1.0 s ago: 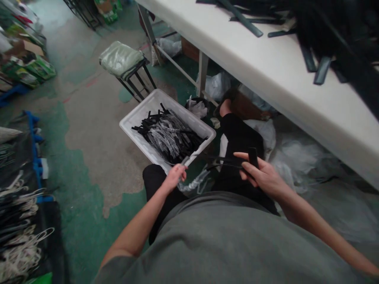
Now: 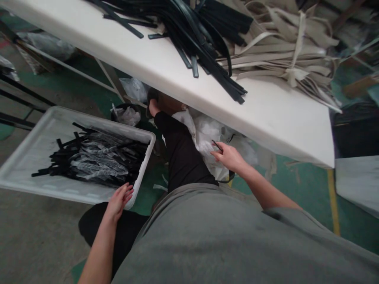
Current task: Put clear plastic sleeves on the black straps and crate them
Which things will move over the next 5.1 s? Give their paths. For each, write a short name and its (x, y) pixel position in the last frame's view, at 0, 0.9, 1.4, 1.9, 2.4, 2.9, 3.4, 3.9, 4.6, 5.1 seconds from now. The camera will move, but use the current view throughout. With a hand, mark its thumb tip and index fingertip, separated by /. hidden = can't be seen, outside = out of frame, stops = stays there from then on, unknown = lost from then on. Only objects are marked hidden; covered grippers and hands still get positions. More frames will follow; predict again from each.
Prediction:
black strap: (219, 148) (231, 163) (236, 157) (197, 135) (135, 153) (122, 152) (118, 155) (118, 149) (132, 186) (132, 187)
clear plastic sleeve: hidden hidden (232, 135) (172, 157) (123, 180) (119, 177) (129, 177) (123, 175) (108, 183) (106, 189)
left hand: (126, 186)/(128, 184) (168, 184)/(170, 180) (163, 193)/(166, 188) outside/(133, 249) (99, 201)/(107, 186) (125, 191)/(115, 183) (145, 187)/(145, 180) (139, 185)/(144, 184) (104, 176)/(110, 179) (111, 185)/(115, 185)
right hand: (209, 153)/(209, 148) (223, 140)/(221, 142) (229, 134)/(229, 136) (176, 151)/(181, 149) (126, 166)/(129, 166) (113, 169)/(119, 166) (111, 169)/(114, 167) (110, 161)/(114, 161) (127, 195)/(135, 200) (136, 196)/(130, 188)

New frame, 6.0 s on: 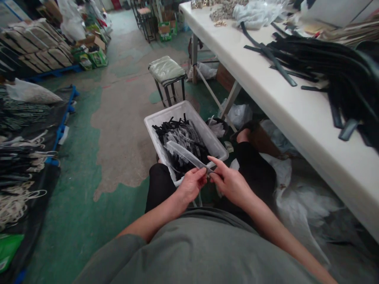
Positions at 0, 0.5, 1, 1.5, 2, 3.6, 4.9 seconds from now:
black strap: (207, 168) (211, 172) (215, 174) (222, 186) (211, 165) hidden hidden
clear plastic sleeve: (186, 155) (193, 164) (194, 160) (205, 168) (206, 187) hidden hidden
left hand: (200, 166)/(199, 168) (203, 167)/(200, 170) (205, 168)/(203, 170) (181, 145)/(189, 144) (206, 167)/(209, 163) unknown
right hand: (216, 176)/(211, 159) (218, 181)/(213, 165) (216, 180)/(211, 165) (231, 195)/(226, 196) (228, 186)/(227, 167) (320, 217)/(327, 208) (240, 219)/(241, 222)

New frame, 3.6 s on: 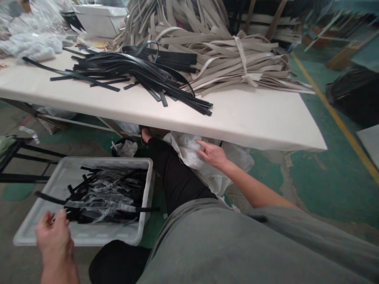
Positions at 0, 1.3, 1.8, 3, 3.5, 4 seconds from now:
clear plastic sleeve: hidden (172, 177) (159, 180) (141, 187) outside (108, 217)
clear plastic sleeve: hidden hidden (167, 198) (154, 208) (178, 212) (218, 218)
right hand: (198, 150)/(197, 142) (174, 210)/(178, 209) (168, 196)/(166, 190) (148, 239)/(159, 243) unknown

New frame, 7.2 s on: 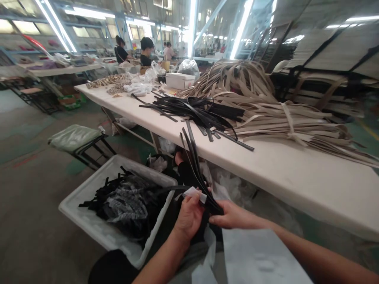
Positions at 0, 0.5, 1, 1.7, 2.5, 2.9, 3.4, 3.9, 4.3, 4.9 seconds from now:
clear plastic sleeve: (194, 194) (163, 187) (165, 194) (151, 217) (135, 223) (135, 222) (145, 221) (135, 221) (121, 218) (137, 229)
bunch of black straps: (204, 189) (194, 220) (196, 221) (181, 208) (182, 211) (175, 218) (166, 216) (164, 203) (158, 202) (163, 203)
black strap: hidden hidden hidden hidden (167, 216) (163, 227) (164, 226) (157, 225) (155, 226) (162, 229)
left hand: (197, 194)/(200, 190) (165, 182)/(170, 183) (171, 191)/(173, 190) (161, 214)/(162, 214) (138, 217)/(139, 220) (140, 217)/(140, 219) (156, 222)/(155, 225) (155, 226)/(155, 230) (152, 229)/(152, 232) (148, 229)/(147, 233)

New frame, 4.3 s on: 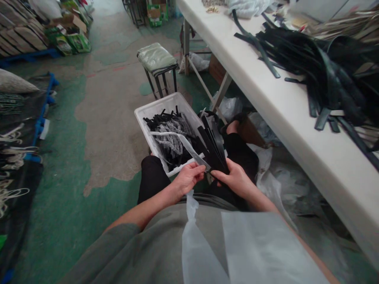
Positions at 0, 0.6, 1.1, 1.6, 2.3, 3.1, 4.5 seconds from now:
clear plastic sleeve: (182, 141) (190, 156) (192, 154) (195, 158) (191, 161) (174, 165) (195, 179)
bunch of black straps: (216, 150) (221, 154) (231, 160) (240, 162) (235, 164) (223, 167) (218, 160)
black strap: (204, 164) (210, 171) (215, 176) (219, 174) (216, 181) (206, 185) (190, 177)
left hand: (203, 165)/(199, 166) (199, 162)/(195, 165) (196, 159)/(191, 160) (200, 162)/(194, 162) (190, 156)/(193, 159) (187, 170)/(187, 168) (184, 153)/(187, 148)
right hand: (214, 175)/(217, 169) (217, 176)/(219, 172) (230, 190)/(228, 184) (234, 186)/(234, 182) (233, 192)/(234, 190) (228, 197)/(227, 195) (222, 180)/(219, 174)

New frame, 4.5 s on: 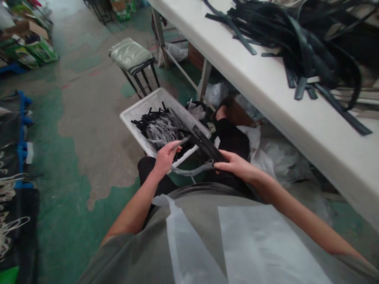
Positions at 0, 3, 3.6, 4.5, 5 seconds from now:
clear plastic sleeve: (255, 248) (259, 233) (200, 161) (194, 169) (208, 159)
bunch of black straps: (208, 148) (244, 154) (212, 151) (222, 139) (218, 139)
left hand: (175, 147)/(177, 142) (216, 183)/(220, 182) (207, 166)/(199, 171) (199, 265)/(200, 254) (218, 162)/(222, 162)
right hand: (214, 166)/(212, 161) (240, 166)/(238, 174) (208, 168)/(208, 166) (218, 160)/(214, 162) (216, 162)/(214, 165)

